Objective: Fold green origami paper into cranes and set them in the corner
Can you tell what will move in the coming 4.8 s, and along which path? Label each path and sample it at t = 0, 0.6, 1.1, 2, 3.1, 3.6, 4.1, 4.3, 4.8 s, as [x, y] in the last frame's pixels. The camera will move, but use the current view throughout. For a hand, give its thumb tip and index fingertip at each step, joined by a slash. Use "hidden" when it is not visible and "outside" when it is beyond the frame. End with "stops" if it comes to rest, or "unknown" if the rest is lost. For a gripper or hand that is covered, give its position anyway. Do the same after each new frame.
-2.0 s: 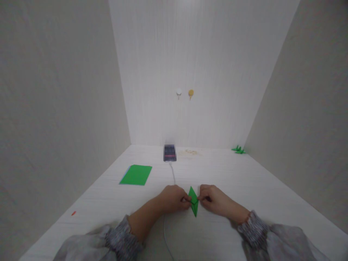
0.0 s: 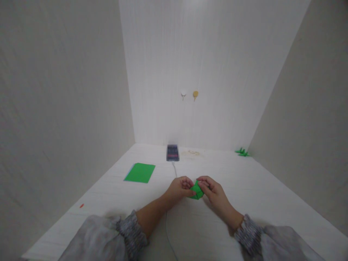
partly folded green origami paper: [196, 191] [192, 182] [191, 180] [195, 183] [193, 181] [195, 184] [195, 182] [197, 183] [198, 185]
left hand: [198, 195]/[193, 186] [191, 182]/[186, 178] [189, 181]/[186, 177] [192, 183]/[188, 178] [194, 184]/[187, 177] [195, 187]/[192, 180] [194, 184]/[188, 175] [192, 180]/[189, 174] [195, 184]/[196, 178]
right hand: [199, 183]/[197, 182] [199, 183]/[202, 176] [197, 181]/[201, 176] [199, 182]/[204, 176] [196, 186]/[192, 183] [198, 186]/[193, 185] [197, 188]/[189, 183] [199, 187]/[192, 184] [198, 188]/[194, 189]

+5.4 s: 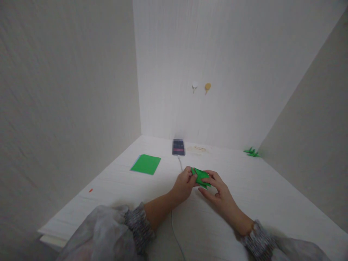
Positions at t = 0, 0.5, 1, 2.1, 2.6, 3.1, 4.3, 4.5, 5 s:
left hand: [199, 175]/[197, 175] [208, 181]/[199, 171] [204, 176]/[200, 169] [198, 178]/[199, 169] [198, 177]/[196, 169] [200, 177]/[198, 169] [202, 179]/[199, 170] stops
right hand: [202, 189]/[200, 182] [208, 182]/[206, 183] [211, 181]/[210, 184] [206, 180]/[211, 182] [209, 179]/[213, 179] [210, 176]/[207, 186] [207, 179]/[206, 187] [206, 181]/[205, 188] [205, 182]/[206, 192]

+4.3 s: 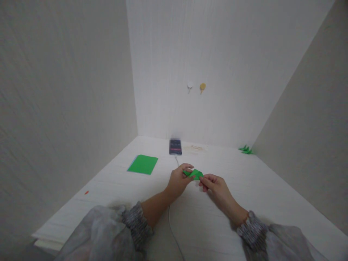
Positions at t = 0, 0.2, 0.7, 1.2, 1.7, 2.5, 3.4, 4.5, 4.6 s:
partly folded green origami paper: [195, 175] [195, 175] [196, 175] [191, 174] [195, 175] [194, 173] [199, 176] [195, 183] [195, 184]
left hand: [195, 176]/[193, 168] [195, 176]/[193, 168] [197, 178]/[193, 168] [192, 175]/[187, 167] [197, 177]/[191, 170] [195, 177]/[188, 168] [199, 181]/[193, 168] [198, 183]/[197, 177] [197, 182]/[196, 175]

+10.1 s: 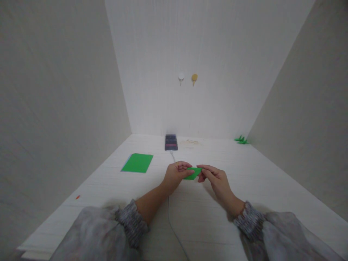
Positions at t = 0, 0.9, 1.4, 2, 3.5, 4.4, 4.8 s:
left hand: [194, 171]/[191, 167] [193, 171]/[191, 166] [192, 170]/[189, 162] [191, 170]/[188, 162] [192, 167]/[191, 174] [186, 160]/[189, 171] [193, 170]/[192, 172]
right hand: [203, 169]/[197, 167] [198, 169]/[197, 175] [198, 170]/[198, 172] [198, 170]/[200, 172] [198, 171]/[198, 175] [201, 167]/[201, 172] [197, 170]/[198, 175]

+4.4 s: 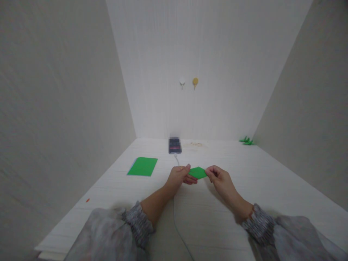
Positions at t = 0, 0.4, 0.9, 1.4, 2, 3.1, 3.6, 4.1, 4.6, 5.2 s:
partly folded green origami paper: [197, 173] [196, 177] [195, 176] [193, 175] [191, 174] [198, 175] [199, 175] [198, 177] [198, 186] [197, 189]
left hand: [191, 164]/[194, 174] [198, 173]/[197, 175] [198, 173]/[197, 177] [194, 173]/[194, 175] [193, 171]/[192, 175] [191, 169]/[189, 175] [193, 170]/[191, 171] [191, 171]/[189, 167] [197, 185]/[200, 187] [196, 188]/[199, 189]
right hand: [206, 170]/[206, 175] [202, 173]/[203, 178] [202, 173]/[202, 177] [206, 170]/[206, 176] [206, 169]/[205, 176] [204, 173]/[205, 177] [205, 173]/[205, 178] [204, 174]/[205, 181] [203, 182]/[201, 184] [198, 190]/[198, 193]

